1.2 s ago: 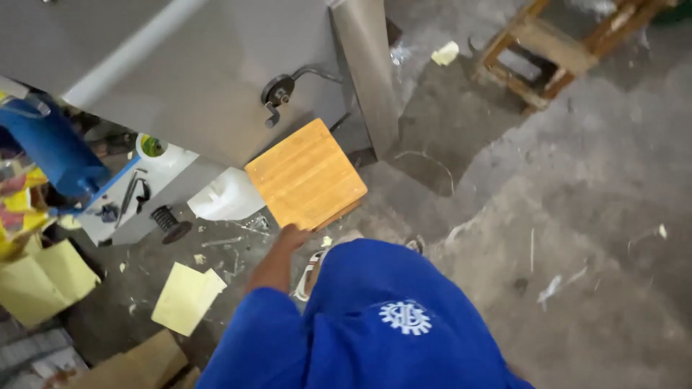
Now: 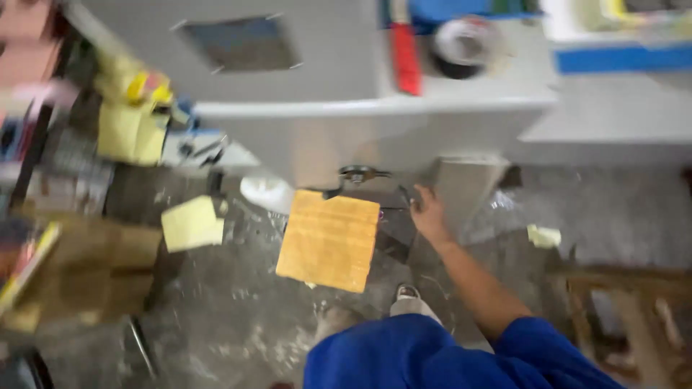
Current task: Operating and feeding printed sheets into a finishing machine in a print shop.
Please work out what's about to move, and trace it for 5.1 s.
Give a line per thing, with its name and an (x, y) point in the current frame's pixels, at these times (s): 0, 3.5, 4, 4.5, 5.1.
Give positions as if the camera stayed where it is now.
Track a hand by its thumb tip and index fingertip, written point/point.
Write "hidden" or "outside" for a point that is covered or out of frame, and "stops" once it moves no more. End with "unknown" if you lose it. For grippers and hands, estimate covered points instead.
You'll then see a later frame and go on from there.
black metal crank handle: (341, 186) (360, 183) (364, 185) (364, 183) (372, 184)
left hand: (284, 369)/(283, 372) (361, 181)/(362, 186) (372, 183)/(372, 186) (370, 175)/(370, 179) (363, 192)/(366, 188)

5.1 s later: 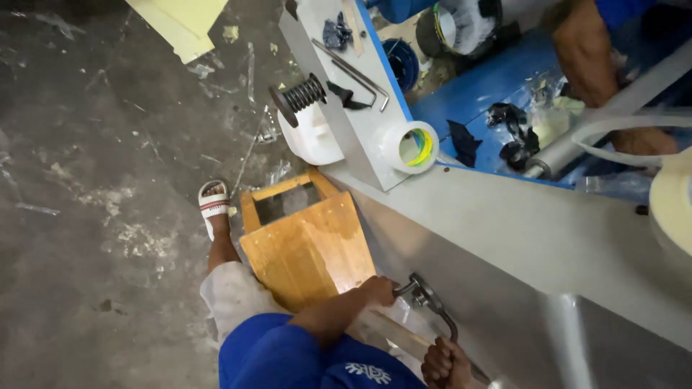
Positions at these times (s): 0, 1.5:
black metal crank handle: (402, 290) (393, 263)
right hand: (446, 337)/(449, 354) outside

